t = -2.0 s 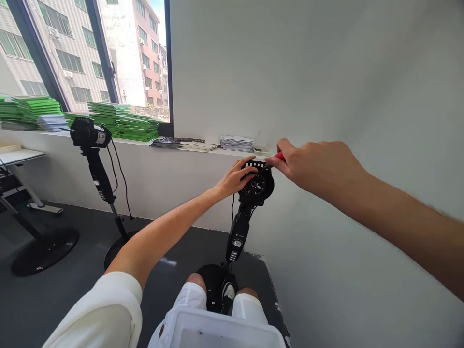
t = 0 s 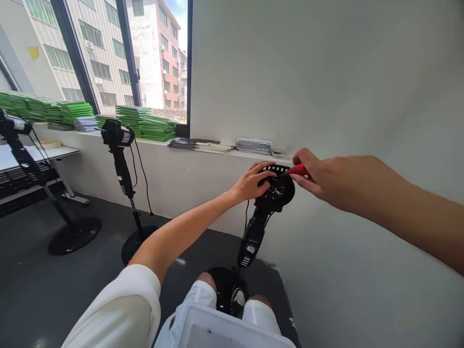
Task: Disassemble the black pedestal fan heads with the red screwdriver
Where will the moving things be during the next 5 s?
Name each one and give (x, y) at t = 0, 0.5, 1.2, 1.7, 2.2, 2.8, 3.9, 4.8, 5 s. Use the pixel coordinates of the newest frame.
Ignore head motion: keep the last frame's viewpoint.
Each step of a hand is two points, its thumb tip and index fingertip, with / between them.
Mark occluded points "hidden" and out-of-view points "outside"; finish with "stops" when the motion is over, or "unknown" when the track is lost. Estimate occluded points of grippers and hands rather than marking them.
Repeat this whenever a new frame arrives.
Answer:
red screwdriver: (297, 170) (299, 173) (302, 173) (303, 174) (301, 177) (302, 176) (306, 177) (300, 176) (301, 179)
left hand: (265, 180)/(277, 176) (265, 182)/(277, 177) (264, 184)/(276, 179) (263, 184)/(275, 180) (262, 185)/(272, 182) (268, 184)/(274, 180) stops
right hand: (294, 172)/(304, 169) (293, 176)/(302, 170) (294, 172)/(304, 174) (293, 175)/(301, 170) (295, 182)/(301, 173) (294, 179)/(302, 171) (296, 178)/(306, 176) (296, 179)/(302, 173) (294, 184)/(300, 179)

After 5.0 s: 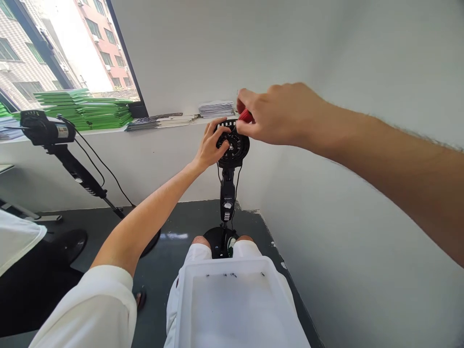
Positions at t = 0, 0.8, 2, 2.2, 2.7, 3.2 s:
red screwdriver: (245, 116) (252, 111) (264, 210) (245, 237) (247, 252) (251, 254)
left hand: (228, 138)/(230, 132) (220, 130)/(225, 117) (198, 226)/(200, 224) (198, 281)/(203, 280) (198, 282)/(207, 276) unknown
right hand: (238, 122)/(246, 117) (242, 114)/(255, 113) (261, 214)/(262, 206) (248, 239)/(247, 237) (247, 250)/(245, 251) (250, 252)/(249, 254)

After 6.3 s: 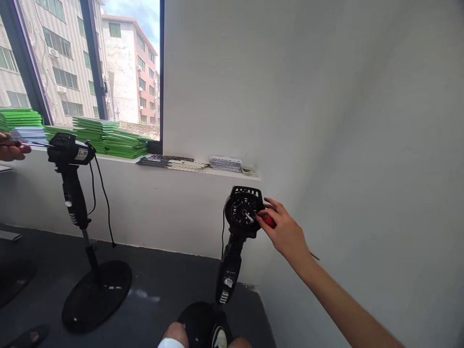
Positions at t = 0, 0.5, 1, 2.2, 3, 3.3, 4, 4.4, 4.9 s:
red screwdriver: (269, 220) (265, 213) (267, 213) (271, 223) (289, 230) (310, 216) (295, 211) (277, 213) (272, 221)
right hand: (258, 215)/(257, 218) (255, 212)/(258, 219) (254, 210)/(259, 198) (256, 210)/(258, 204) (289, 204)/(289, 219) (329, 195)/(321, 218) (299, 192)/(295, 215) (271, 206)/(270, 218) (267, 222)/(281, 226)

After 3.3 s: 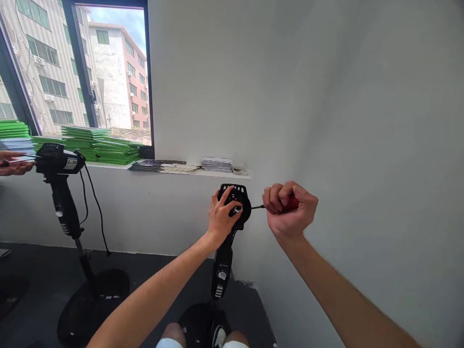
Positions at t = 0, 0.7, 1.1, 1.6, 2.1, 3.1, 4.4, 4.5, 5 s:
red screwdriver: (277, 205) (267, 202) (252, 205) (250, 213) (252, 209) (252, 208) (255, 211) stops
right hand: (289, 186)/(286, 206) (268, 185)/(268, 206) (246, 199)/(246, 210) (245, 214)/(258, 217) (249, 210)/(258, 208) (248, 210)/(260, 208) (256, 214)/(263, 208) (255, 212)/(268, 211) (258, 214)/(262, 208)

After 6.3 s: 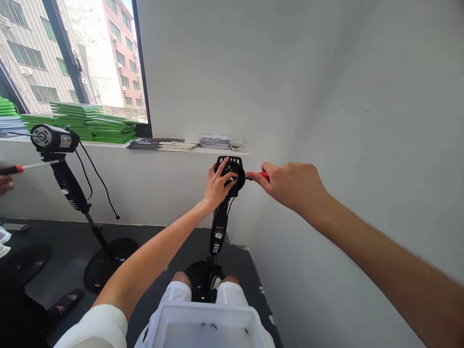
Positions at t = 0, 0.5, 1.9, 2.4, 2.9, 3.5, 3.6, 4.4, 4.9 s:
right hand: (254, 173)/(266, 176) (255, 175)/(261, 172) (254, 178)/(262, 176) (252, 176)/(261, 174) (253, 175)/(263, 176) (258, 170)/(269, 176) (258, 173)/(266, 177) (253, 178)/(256, 170) (255, 173)/(267, 175)

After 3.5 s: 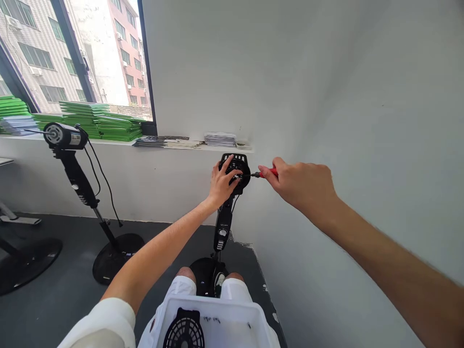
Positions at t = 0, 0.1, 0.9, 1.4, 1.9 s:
right hand: (265, 167)/(276, 173) (265, 171)/(273, 174) (260, 176)/(263, 168) (262, 170)/(274, 173) (262, 174)/(276, 173)

